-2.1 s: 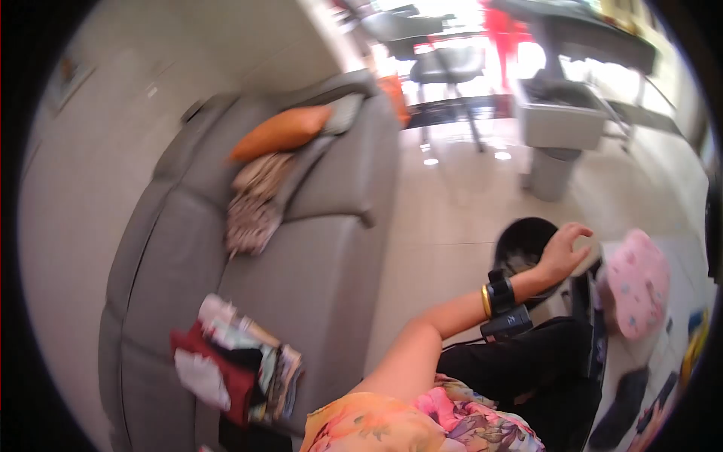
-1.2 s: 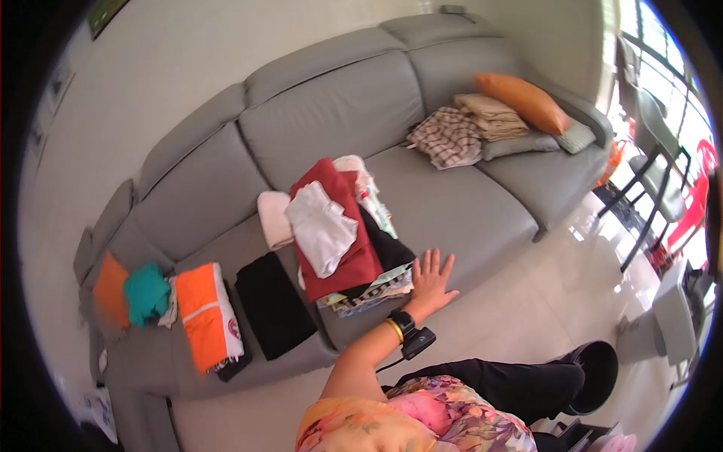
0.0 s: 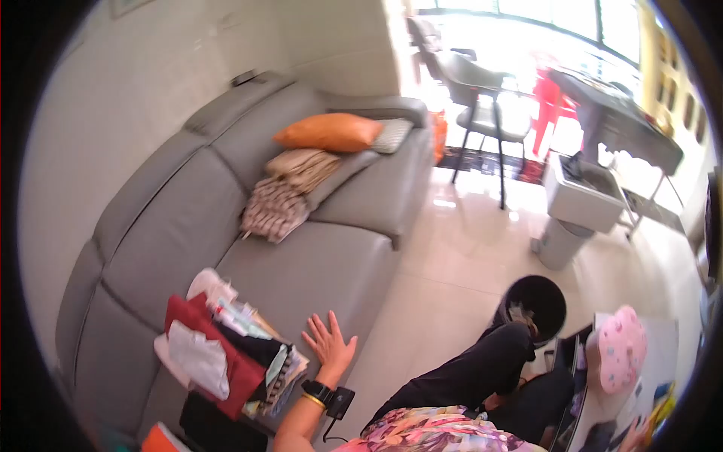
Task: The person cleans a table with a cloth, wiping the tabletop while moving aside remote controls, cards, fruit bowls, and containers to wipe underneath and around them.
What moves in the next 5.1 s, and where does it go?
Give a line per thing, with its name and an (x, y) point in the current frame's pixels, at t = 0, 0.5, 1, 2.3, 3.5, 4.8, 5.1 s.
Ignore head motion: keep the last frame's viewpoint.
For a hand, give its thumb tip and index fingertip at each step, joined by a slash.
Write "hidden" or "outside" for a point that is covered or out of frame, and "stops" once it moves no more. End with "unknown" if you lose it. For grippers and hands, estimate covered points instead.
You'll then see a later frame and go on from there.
dark grey cloth: (599, 436) (599, 436) outside outside hidden hidden hidden
left hand: (355, 336)/(331, 310) (582, 338)/(594, 317) outside/(612, 448) outside/(607, 446) outside outside unknown

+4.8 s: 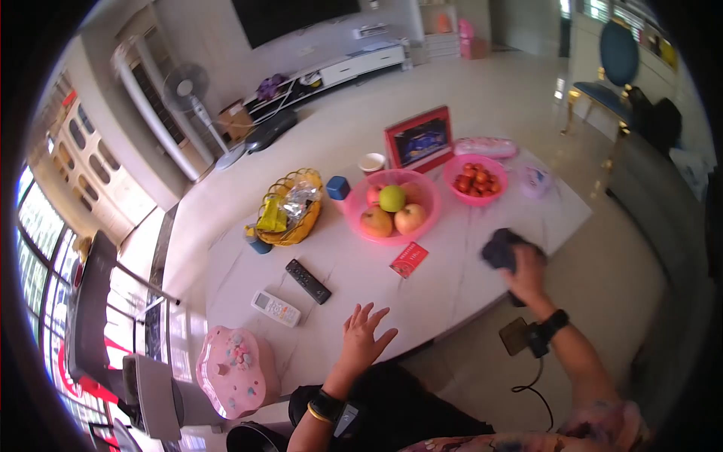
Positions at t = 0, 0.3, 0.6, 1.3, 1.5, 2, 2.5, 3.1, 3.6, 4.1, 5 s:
dark grey cloth: (508, 254) (459, 295) (463, 273) (487, 260) (481, 266) (469, 301) (466, 298) (461, 296) (431, 300) (398, 314) (394, 294)
heart-shaped Dove tin: (533, 181) (533, 181) (533, 181) (529, 179) (515, 193) (461, 239) stops
orange-red cherry tomato: hidden hidden hidden hidden hidden hidden (498, 174) (482, 170) (460, 162) outside hidden
left hand: (395, 331)/(386, 307) (406, 365)/(406, 330) (416, 347)/(417, 307) (486, 289)/(471, 248) (485, 289)/(480, 251) (465, 320)/(464, 296) (463, 320)/(462, 292) (466, 321)/(464, 291) (444, 309)/(429, 289) (400, 329)/(377, 300) (417, 312)/(409, 282)
right hand: (505, 269)/(516, 244) (460, 301)/(458, 276) (465, 280)/(458, 250) (521, 184)/(536, 164) (529, 206)/(532, 180) (463, 267)/(464, 224) (502, 172)/(507, 173) (484, 172)/(479, 163) (460, 164)/(454, 155) outside/(169, 432) (490, 182)/(488, 177)

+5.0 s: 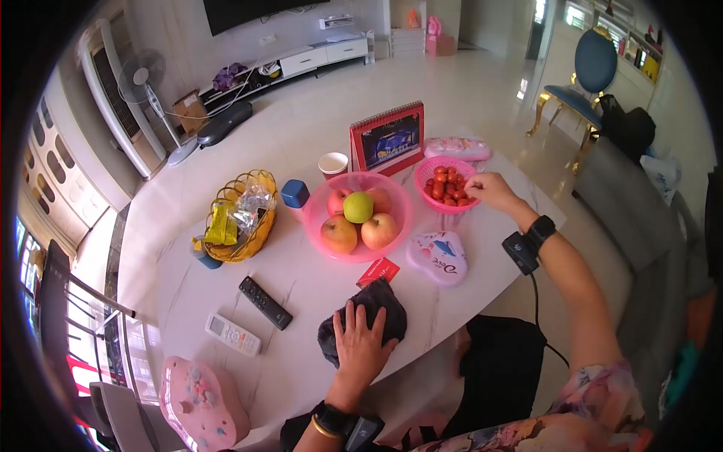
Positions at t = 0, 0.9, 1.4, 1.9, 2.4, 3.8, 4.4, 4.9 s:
dark grey cloth: (366, 320) (365, 320) (365, 320) (364, 331) (469, 334) (517, 231) (515, 212) (538, 229)
red cherry tomato: (467, 189) (436, 197) hidden hidden hidden hidden hidden hidden
right hand: (469, 189)/(466, 183) (447, 182)/(419, 192) outside (380, 358)/(352, 313) (481, 332)/(470, 305) (510, 243)/(508, 219) (504, 212)/(500, 194) (528, 227)/(540, 206)

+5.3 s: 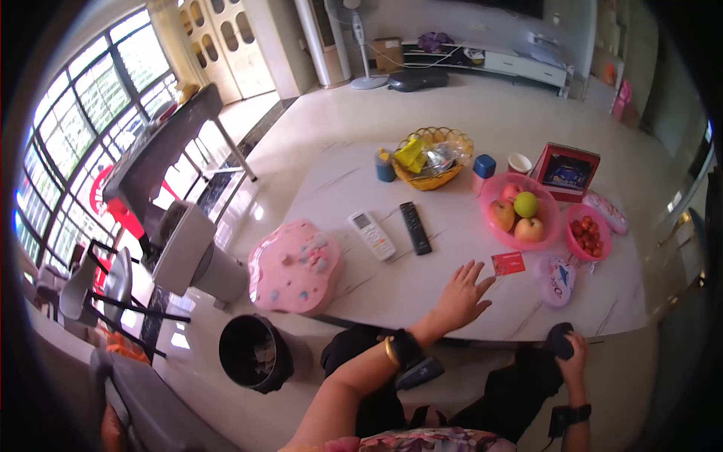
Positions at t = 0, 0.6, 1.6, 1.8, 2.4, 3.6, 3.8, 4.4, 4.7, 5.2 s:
dark grey cloth: (559, 342) (437, 196) (346, 152) (326, 166) (291, 161) (488, 320) stops
pink flower-shaped box: (294, 267) (294, 267) (294, 267) (294, 267) (294, 267) (323, 216) (329, 211) (364, 198) stops
white remote control: (372, 235) (372, 235) (372, 235) (372, 235) (372, 235) (375, 217) (387, 225) (413, 250) stops
left hand: (487, 298)/(494, 273) (454, 327)/(461, 304) (395, 307)/(399, 301) (403, 309)/(406, 304) (351, 321)/(353, 311) (307, 229)/(286, 219) (314, 224)/(291, 211) (367, 243)/(341, 214) (352, 223)/(321, 204) (378, 236)/(378, 206)
right hand: (557, 357)/(566, 336) (415, 199)/(405, 161) (336, 155)/(333, 134) (323, 166)/(309, 157) (282, 164)/(273, 146) (358, 251)/(361, 217) (377, 253)/(376, 221) (467, 240)/(478, 215) (494, 249)/(505, 228) (443, 220)/(446, 202)

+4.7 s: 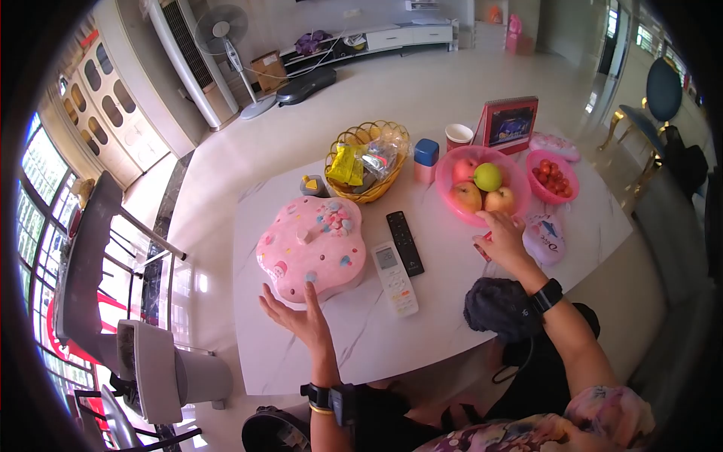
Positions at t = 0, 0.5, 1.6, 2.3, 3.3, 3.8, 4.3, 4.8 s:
dark grey cloth: (500, 308) (500, 308) (500, 308) (500, 308) (498, 301) (462, 337) (477, 327) (496, 304)
pink flower-shaped box: (312, 247) (310, 246) (272, 262) (272, 262) (305, 249) stops
white remote control: (394, 279) (394, 279) (371, 334) (367, 337) (367, 337) (354, 327) (362, 334) (362, 334)
black remote control: (404, 243) (404, 243) (377, 293) (376, 302) (376, 302) (377, 305) (389, 311) (389, 311)
yellow wicker snack basket: (367, 162) (367, 162) (372, 162) (388, 224) (400, 223) stops
left hand: (315, 285)/(270, 279) (349, 282)/(335, 251) (419, 319)/(405, 292) (274, 291)/(233, 291) (316, 295)/(274, 285) (412, 349)/(416, 325) (483, 347)/(472, 307) (503, 347)/(516, 298)
right hand: (477, 237)/(480, 212) (416, 235)/(410, 213) (362, 210)/(360, 191) (418, 284)/(414, 276) (490, 321)/(487, 291) (456, 362)/(448, 338) (449, 350)/(447, 325) (481, 314)/(487, 288)

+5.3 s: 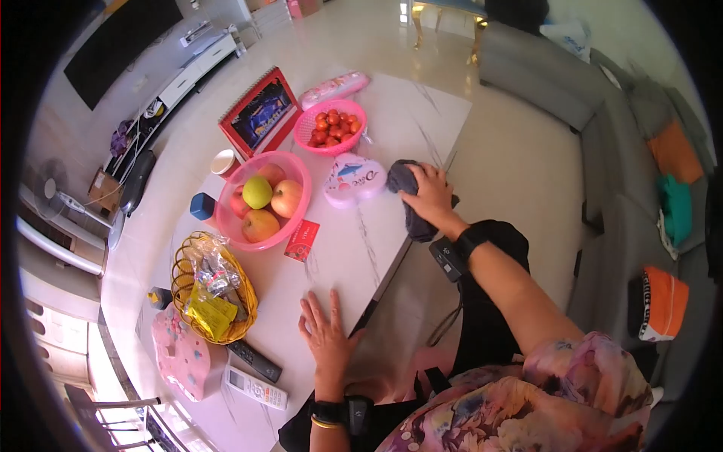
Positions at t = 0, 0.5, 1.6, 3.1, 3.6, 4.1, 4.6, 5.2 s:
dark grey cloth: (416, 198) (433, 163) (437, 153) (405, 224) (353, 280) (386, 286) (423, 195) (424, 203)
left hand: (359, 329)/(331, 288) (370, 317)/(328, 282) (401, 255)/(364, 226) (377, 287)/(356, 256) (320, 279)/(288, 266) (361, 272)/(334, 250) (381, 264)/(355, 242) (391, 248)/(364, 230)
right hand: (403, 193)/(409, 164) (413, 154)/(417, 130) (434, 155)/(423, 131) (409, 246)/(394, 218) (334, 289)/(311, 266) (393, 303)/(369, 278) (424, 205)/(422, 178) (426, 212)/(420, 186)

